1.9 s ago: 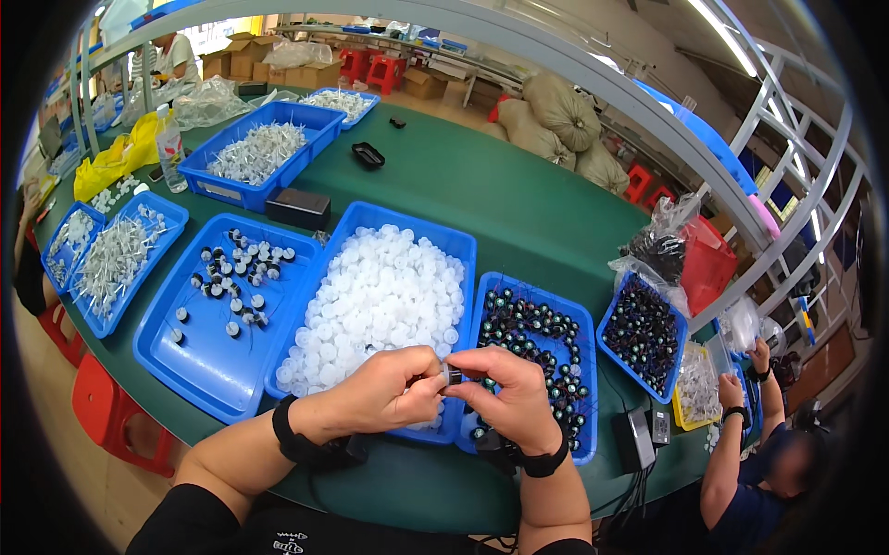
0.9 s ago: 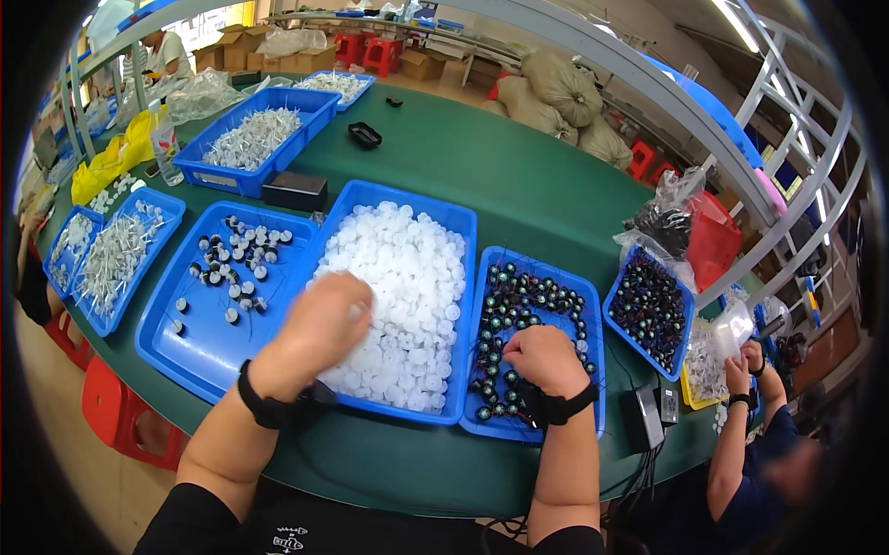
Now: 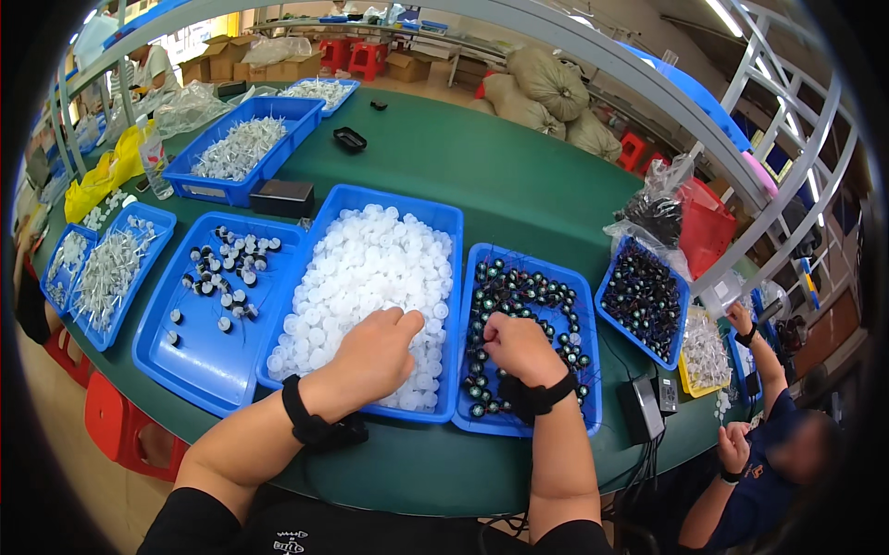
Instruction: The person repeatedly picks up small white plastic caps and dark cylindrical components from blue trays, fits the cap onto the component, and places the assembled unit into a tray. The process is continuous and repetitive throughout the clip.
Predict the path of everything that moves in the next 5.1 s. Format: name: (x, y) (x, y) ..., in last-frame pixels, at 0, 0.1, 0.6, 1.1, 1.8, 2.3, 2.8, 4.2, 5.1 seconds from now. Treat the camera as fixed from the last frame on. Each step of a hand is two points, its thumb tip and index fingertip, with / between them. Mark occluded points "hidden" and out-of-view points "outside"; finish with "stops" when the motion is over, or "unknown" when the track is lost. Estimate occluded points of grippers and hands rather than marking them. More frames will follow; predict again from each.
small white plastic cap: hidden hidden hidden hidden hidden (386, 340) (388, 339) (418, 330) (426, 342)
dark cylindrical component with wires: hidden hidden hidden (480, 309) (449, 326) (418, 342) hidden hidden (481, 355)
left hand: (403, 351)/(415, 330) (402, 344)/(416, 325) (393, 347)/(405, 336) (372, 325)/(375, 328) (394, 343)/(398, 341) (398, 342)/(405, 336) (390, 346)/(402, 328) (415, 348)/(419, 323) (418, 360)/(425, 335)
right hand: (487, 345)/(491, 337) (491, 344)/(495, 339) (477, 350)/(481, 345) (473, 317)/(470, 307) (411, 345)/(406, 337) (425, 328)/(419, 328) (438, 320)/(437, 320) (456, 333)/(458, 328) (450, 343)/(454, 342)

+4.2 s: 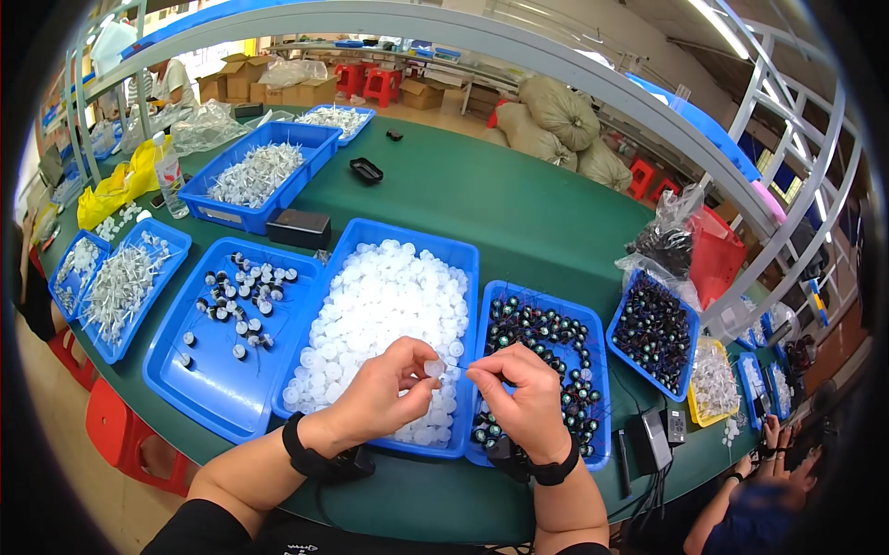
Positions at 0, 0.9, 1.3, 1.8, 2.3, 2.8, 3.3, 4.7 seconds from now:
small white plastic cap: (435, 368) (442, 379) stops
left hand: (432, 385)/(436, 361) (433, 396)/(442, 372) (434, 397)/(445, 372) stops
right hand: (472, 372)/(475, 368) (467, 382)/(470, 381) (467, 383)/(470, 382) (464, 383)/(467, 383) (464, 385)/(469, 384) (466, 383)/(468, 382) (465, 385)/(468, 385) (456, 393)/(466, 385)

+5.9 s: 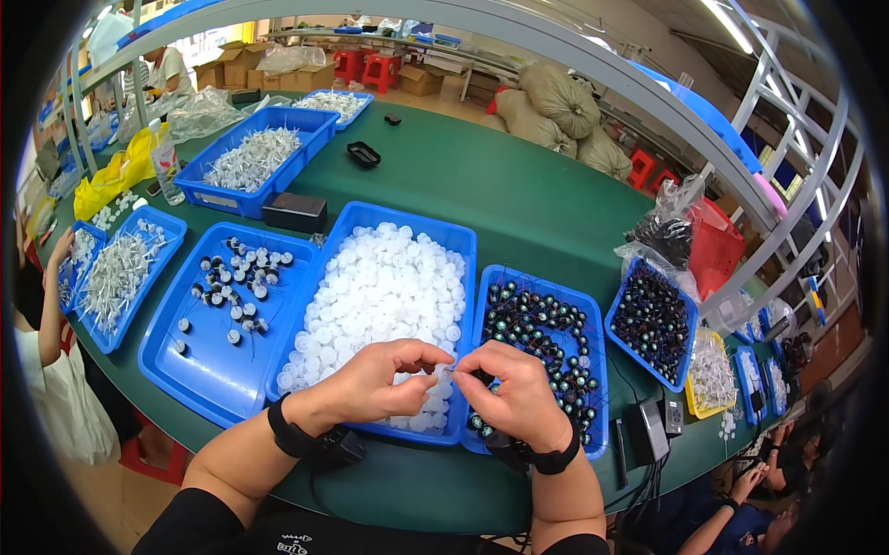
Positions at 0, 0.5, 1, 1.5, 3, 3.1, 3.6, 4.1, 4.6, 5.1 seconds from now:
dark cylindrical component with wires: (485, 377) (485, 375) (485, 375) (474, 375) (468, 370) (459, 377) (456, 372) (463, 378) (458, 368) (455, 373)
left hand: (429, 380)/(448, 362) (428, 380)/(449, 363) (431, 379)/(453, 363) (433, 388)/(442, 367) (426, 366)/(424, 362) (433, 381)/(429, 386) (431, 382)/(430, 394) (428, 386)/(423, 404) (430, 383)/(425, 397) (430, 383)/(429, 398)
right hand: (459, 375)/(462, 371) (459, 372)/(463, 368) (458, 372)/(462, 371) (454, 375)/(457, 372) (447, 380)/(452, 360) (443, 385)/(445, 363) (454, 388)/(448, 361) (444, 395)/(441, 368) (451, 391)/(447, 352) (453, 386)/(449, 358)

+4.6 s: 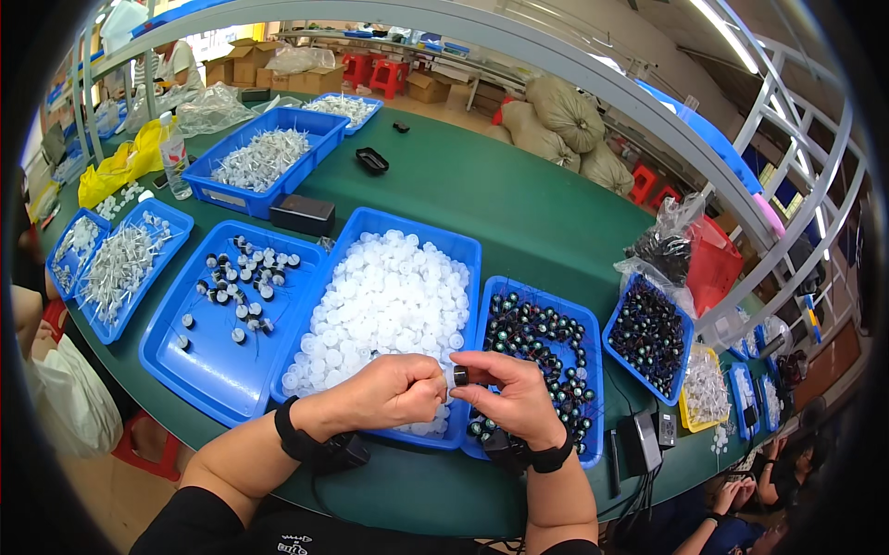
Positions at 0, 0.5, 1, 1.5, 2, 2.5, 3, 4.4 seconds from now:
small white plastic cap: (450, 376) (448, 380) (451, 384) (449, 385) (454, 371) (384, 339) hidden hidden
dark cylindrical component with wires: (461, 375) (458, 379) (461, 384) (459, 385) (456, 378) (392, 344) hidden hidden
left hand: (434, 389)/(428, 402) (434, 389)/(432, 403) (438, 392)/(429, 402) (441, 400)/(434, 399) (445, 390)/(446, 368) (380, 350)/(377, 325) (393, 382)/(405, 375) (412, 362)/(428, 345)
right hand: (453, 397)/(451, 359) (456, 392)/(453, 364) (452, 400)/(455, 369) (452, 402)/(452, 371) (463, 366)/(441, 344) (478, 362)/(478, 333) (489, 400)/(493, 393) (461, 367)/(455, 361)

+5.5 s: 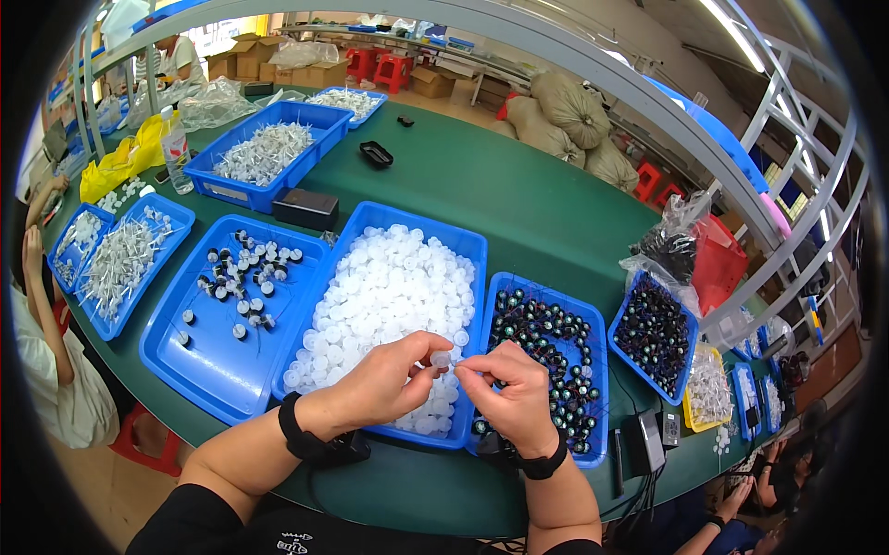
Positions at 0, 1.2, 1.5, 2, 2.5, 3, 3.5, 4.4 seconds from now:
left hand: (432, 374)/(445, 344) (440, 384)/(442, 357) (439, 384)/(440, 358) (440, 386)/(442, 361) (441, 382)/(443, 359) (442, 384)/(443, 360) stops

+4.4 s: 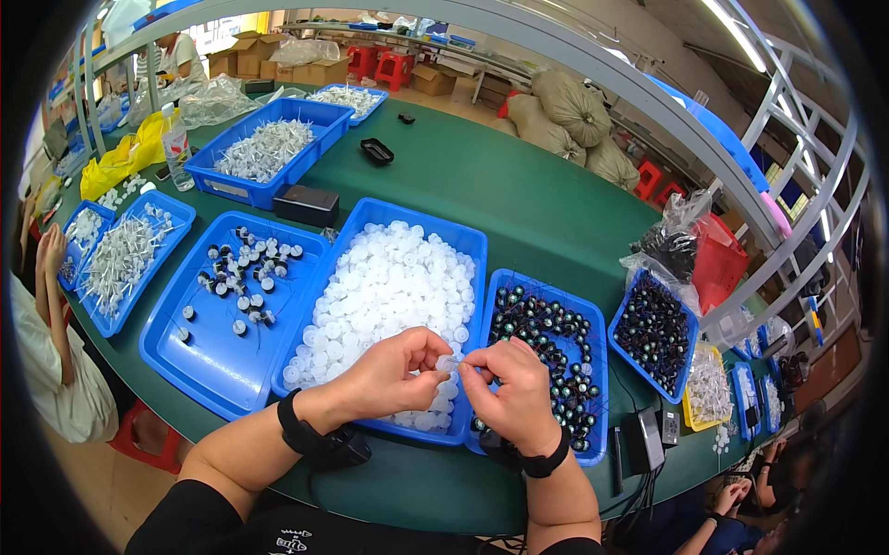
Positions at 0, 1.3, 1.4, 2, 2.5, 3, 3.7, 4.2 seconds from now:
left hand: (445, 379)/(448, 359) (443, 377)/(450, 359) (442, 376)/(450, 358) (439, 366)/(443, 357) (440, 366)/(442, 356) (433, 365)/(439, 359) (433, 369)/(439, 363) (437, 371)/(443, 362)

